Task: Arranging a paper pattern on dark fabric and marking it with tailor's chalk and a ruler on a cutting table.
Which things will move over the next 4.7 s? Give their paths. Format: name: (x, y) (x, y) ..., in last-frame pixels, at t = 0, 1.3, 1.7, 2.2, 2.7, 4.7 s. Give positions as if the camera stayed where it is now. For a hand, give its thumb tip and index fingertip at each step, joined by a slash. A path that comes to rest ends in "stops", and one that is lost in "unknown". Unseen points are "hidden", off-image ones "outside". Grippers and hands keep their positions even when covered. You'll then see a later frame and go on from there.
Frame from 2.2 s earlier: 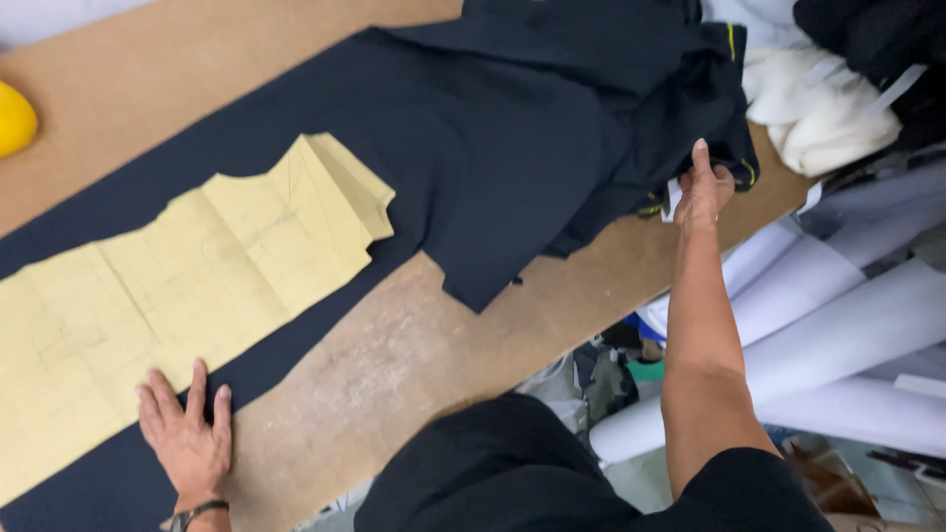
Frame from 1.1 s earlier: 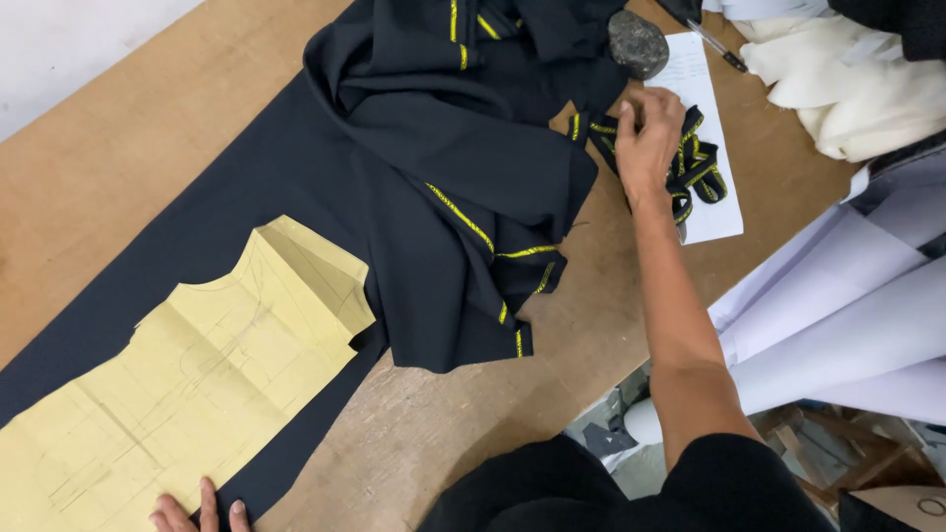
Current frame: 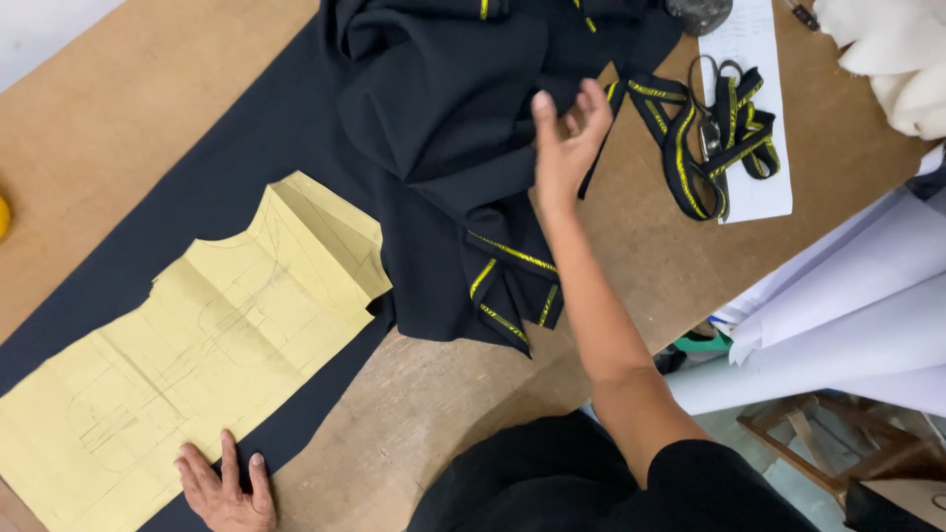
dark navy fabric: (384, 163) (339, 166) (312, 165) (307, 175) (272, 191) (399, 144)
right hand: (533, 101)/(551, 87) (514, 176)/(508, 123) (418, 220)/(402, 187) (462, 162)/(462, 155) (400, 177)/(392, 168) (539, 68)/(533, 20)

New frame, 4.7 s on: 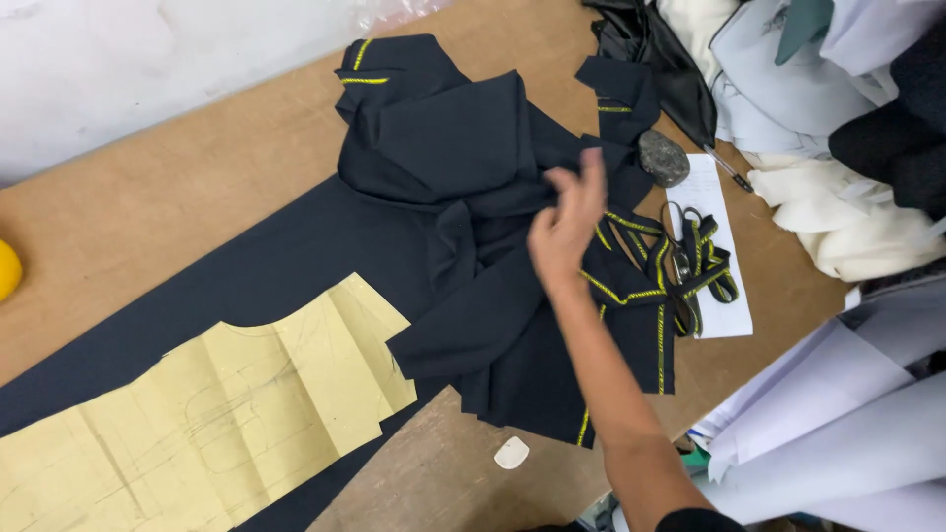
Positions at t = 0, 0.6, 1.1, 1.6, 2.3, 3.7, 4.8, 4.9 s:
dark navy fabric: (429, 259) (429, 287) (261, 409) stops
white tailor's chalk: (511, 452) (511, 452) (527, 449) (556, 457) hidden (256, 500) hidden hidden
right hand: (553, 212)/(552, 179) (460, 309)/(449, 284) (521, 483)/(498, 473) (546, 469)/(546, 458) (709, 322)/(705, 310) outside outside outside

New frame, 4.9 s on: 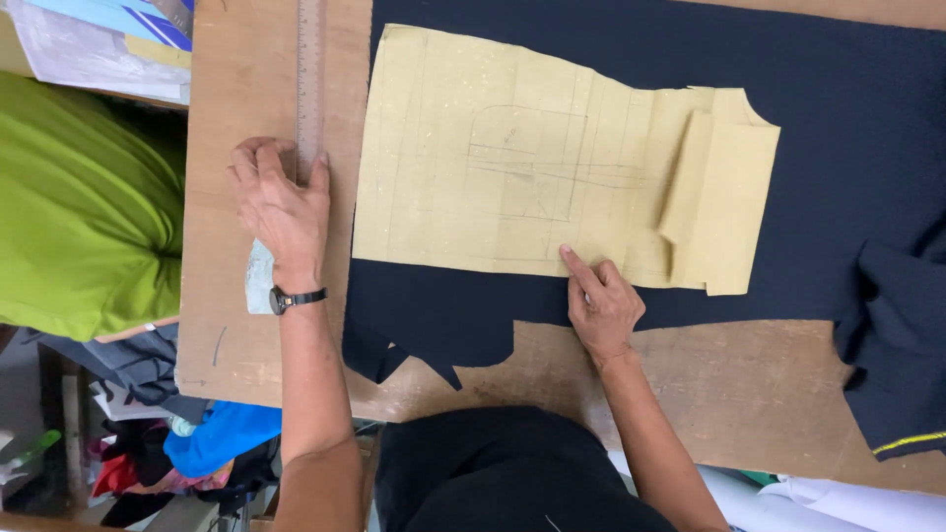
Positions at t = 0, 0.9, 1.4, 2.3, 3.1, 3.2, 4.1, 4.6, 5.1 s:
yellow paper pattern: (562, 163) (562, 163) (562, 163) (562, 163) (562, 163) (562, 163) (562, 163) (562, 163) (543, 167)
white tailor's chalk: hidden hidden hidden (568, 300) (546, 299) (545, 297) (540, 335) (746, 284) (750, 273)
clear plastic ruler: (309, 81) (468, 168) (529, 266) (525, 274) (527, 270) (525, 268) (526, 264) (467, 280) (464, 278)
left hand: (314, 164)/(291, 152) (434, 215)/(438, 195) (520, 296)/(518, 271) (530, 324)/(534, 269) (530, 323)/(533, 267) (530, 321)/(533, 266) (529, 324)/(531, 267) (483, 306)/(472, 273) (478, 309)/(471, 276)
right hand: (581, 267)/(562, 251) (578, 269)/(560, 253) (576, 273)/(558, 257) (568, 303)/(579, 266) (544, 298)/(552, 284) (543, 295)/(551, 281) (543, 327)/(546, 318) (750, 248)/(777, 246) (722, 236)/(740, 256)

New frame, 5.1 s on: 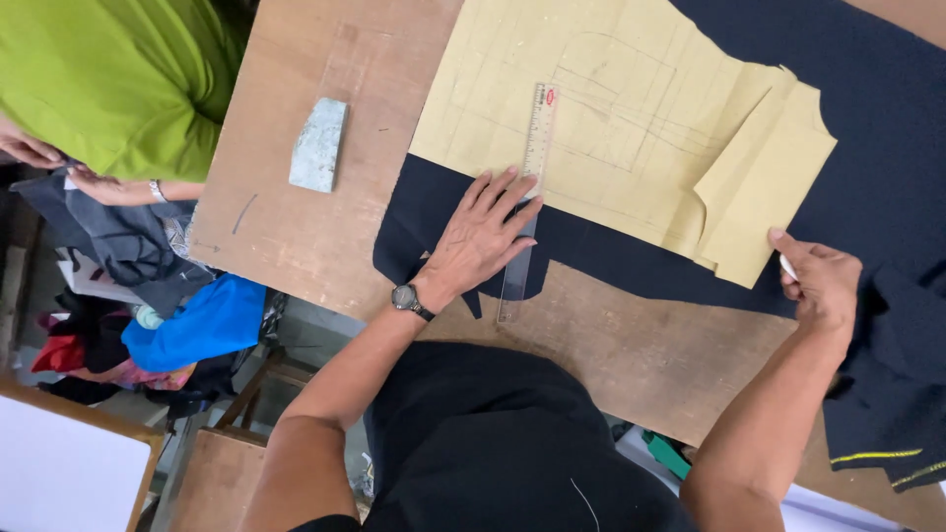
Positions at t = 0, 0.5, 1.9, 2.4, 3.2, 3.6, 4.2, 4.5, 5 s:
dark navy fabric: (754, 192) (754, 192) (618, 138) (571, 127) (581, 171) (693, 213) stops
yellow paper pattern: (621, 118) (614, 128) hidden (870, 106) stops
white tailor's chalk: (788, 267) (788, 250) hidden hidden hidden (678, 237) (666, 245) (674, 243) (629, 271)
clear plastic ruler: (528, 202) (524, 201) (595, 254) (603, 239) (613, 219) (620, 229) (623, 222) (613, 204) (586, 273)
left hand: (533, 238)/(539, 200) (528, 236)/(535, 197) (449, 170)/(418, 149) (450, 231)/(434, 204) (403, 219)/(385, 187) (539, 226)/(540, 222) (556, 209)/(565, 196) (557, 234)/(570, 219) (570, 311)/(567, 293)
right hand: (771, 227)/(781, 250) (780, 212)/(784, 228) unknown

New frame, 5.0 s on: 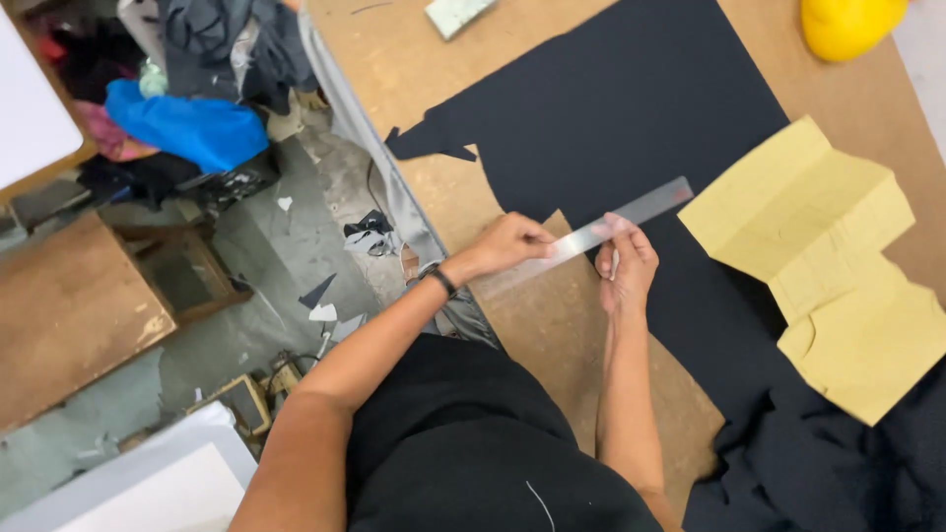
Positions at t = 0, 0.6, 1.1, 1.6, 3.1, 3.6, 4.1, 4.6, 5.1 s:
white tailor's chalk: (613, 263) (661, 289) (626, 269) hidden hidden hidden hidden (661, 311) (712, 338)
clear plastic ruler: (584, 239) (584, 191) (552, 178) (538, 194) (532, 209) (539, 191) (540, 196) (598, 244) (715, 267)
metal L-shaped square ruler: hidden hidden hidden hidden hidden outside (546, 62) (585, 67) (590, 51)
left hand: (559, 256)/(560, 247) (566, 175)/(574, 177) (505, 136)/(502, 105) (551, 25)/(560, 2) unknown
right hand: (617, 223)/(613, 218) (672, 258)/(654, 241) (601, 253)/(615, 235) (600, 248)/(602, 229) (605, 258)/(609, 250) (603, 244)/(614, 235) (586, 249)/(600, 245) (627, 298)/(624, 292) (691, 317)/(699, 321)

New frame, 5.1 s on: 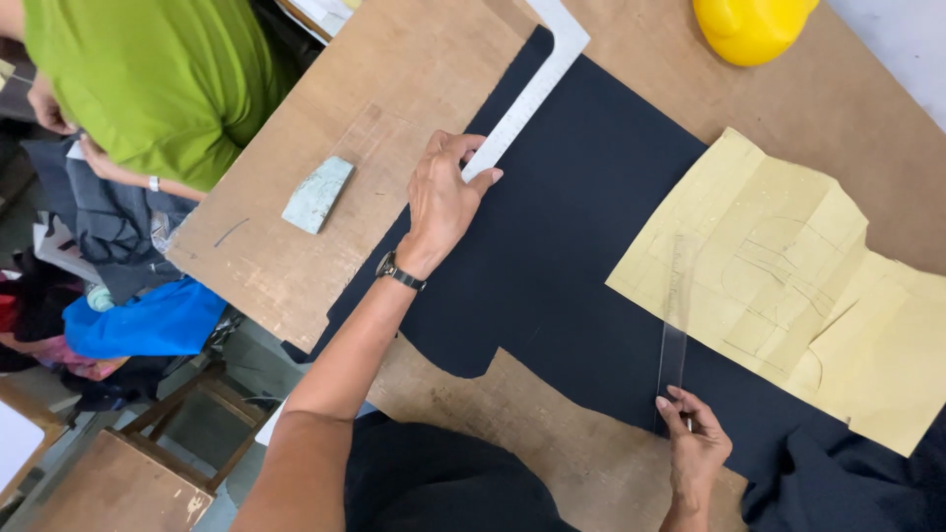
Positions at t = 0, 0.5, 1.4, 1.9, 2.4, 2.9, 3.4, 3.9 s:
white tailor's chalk: (689, 424) (688, 414) (598, 389) (523, 401) (456, 471) (595, 275) (590, 137) (564, 257)
metal L-shaped square ruler: (455, 189) (459, 227) (451, 216) (497, 258) (460, 353) (210, 369) (433, 246) (436, 209)
left hand: (493, 173)/(482, 145) (490, 217)/(468, 197) (487, 201)/(468, 188) (541, 250)/(522, 224) (514, 458)/(450, 356) outside (344, 339)/(340, 311) (378, 281)/(371, 262)
right hand: (662, 401)/(671, 405) (670, 385)/(684, 374) (578, 365)/(577, 354) (498, 388)/(493, 364) (405, 494)/(395, 450) (535, 282)/(537, 256) (556, 141)/(549, 95) (543, 236)/(536, 227)

